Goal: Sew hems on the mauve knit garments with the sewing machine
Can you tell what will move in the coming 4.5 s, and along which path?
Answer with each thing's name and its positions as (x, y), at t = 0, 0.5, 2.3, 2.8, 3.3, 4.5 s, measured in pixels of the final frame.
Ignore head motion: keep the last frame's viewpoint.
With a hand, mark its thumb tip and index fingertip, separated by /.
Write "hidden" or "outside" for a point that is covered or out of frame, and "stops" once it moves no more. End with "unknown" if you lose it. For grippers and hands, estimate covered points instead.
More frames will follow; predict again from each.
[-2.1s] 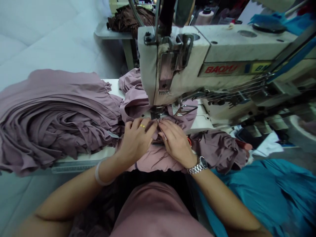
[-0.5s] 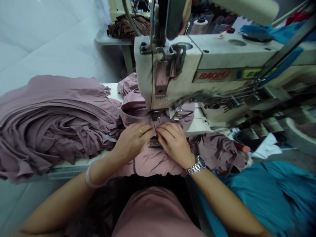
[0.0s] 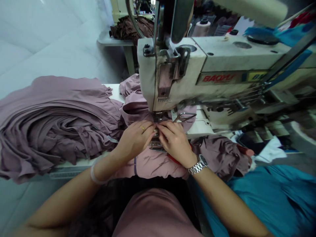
mauve knit fabric piece: hidden hidden (132, 100) (138, 103) (139, 109) (140, 114)
left hand: (153, 134)/(155, 127) (154, 132)/(155, 125) (106, 111)/(110, 106) (110, 86)/(115, 88) unknown

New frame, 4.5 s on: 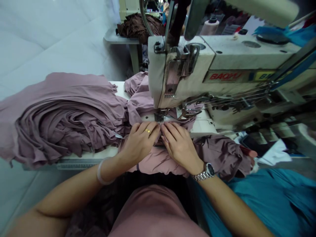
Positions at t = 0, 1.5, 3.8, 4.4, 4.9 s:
mauve knit fabric piece: (144, 111) (149, 115) hidden hidden hidden
mauve knit fabric piece: hidden hidden (140, 99) (136, 104) (145, 103)
left hand: (154, 136)/(161, 127) (155, 135)/(159, 130) (142, 84)/(146, 84) (114, 103)/(114, 105) (112, 99)/(107, 107)

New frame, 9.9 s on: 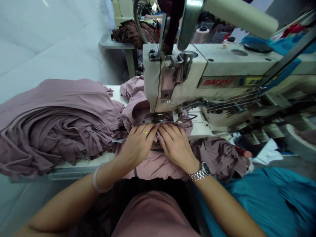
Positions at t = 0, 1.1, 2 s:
right hand: (161, 139)/(158, 128) (161, 135)/(158, 128) (164, 132)/(157, 127)

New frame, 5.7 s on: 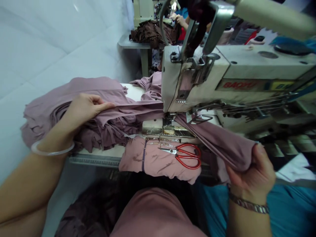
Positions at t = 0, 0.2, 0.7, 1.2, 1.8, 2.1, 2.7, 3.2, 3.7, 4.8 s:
mauve knit fabric piece: (148, 110) (148, 110) (153, 115) (149, 115) (149, 114) (149, 114) (150, 113) (151, 113) (150, 112) (150, 103)
left hand: (112, 104)/(103, 110) (129, 104)/(125, 111) (158, 137)/(166, 130) (161, 139)/(169, 129) (160, 138)/(167, 129) (160, 138)/(167, 128) (162, 135)/(167, 127) (165, 137)/(168, 131) (167, 137)/(167, 127) (125, 111)/(122, 109)
right hand: (256, 145)/(249, 143) (218, 140)/(214, 138) (176, 143)/(174, 130) (175, 141)/(172, 127) (174, 142)/(168, 134) (173, 141)/(168, 132) (172, 137)/(168, 126) (171, 136)/(168, 130) (173, 131)/(168, 125) (193, 123)/(190, 118)

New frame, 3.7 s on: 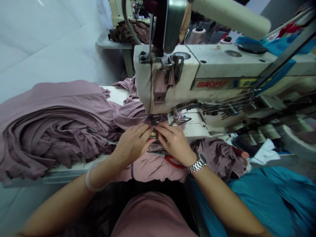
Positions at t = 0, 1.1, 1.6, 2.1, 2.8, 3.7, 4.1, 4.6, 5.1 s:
mauve knit fabric piece: (134, 115) (135, 106) hidden hidden hidden hidden hidden hidden hidden
mauve knit fabric piece: hidden (94, 118) (111, 115) (129, 112) (133, 116) (134, 124) (131, 120) stops
left hand: (154, 140)/(153, 129) (107, 116)/(105, 115) unknown
right hand: (159, 133)/(154, 127) (178, 123)/(175, 118) unknown

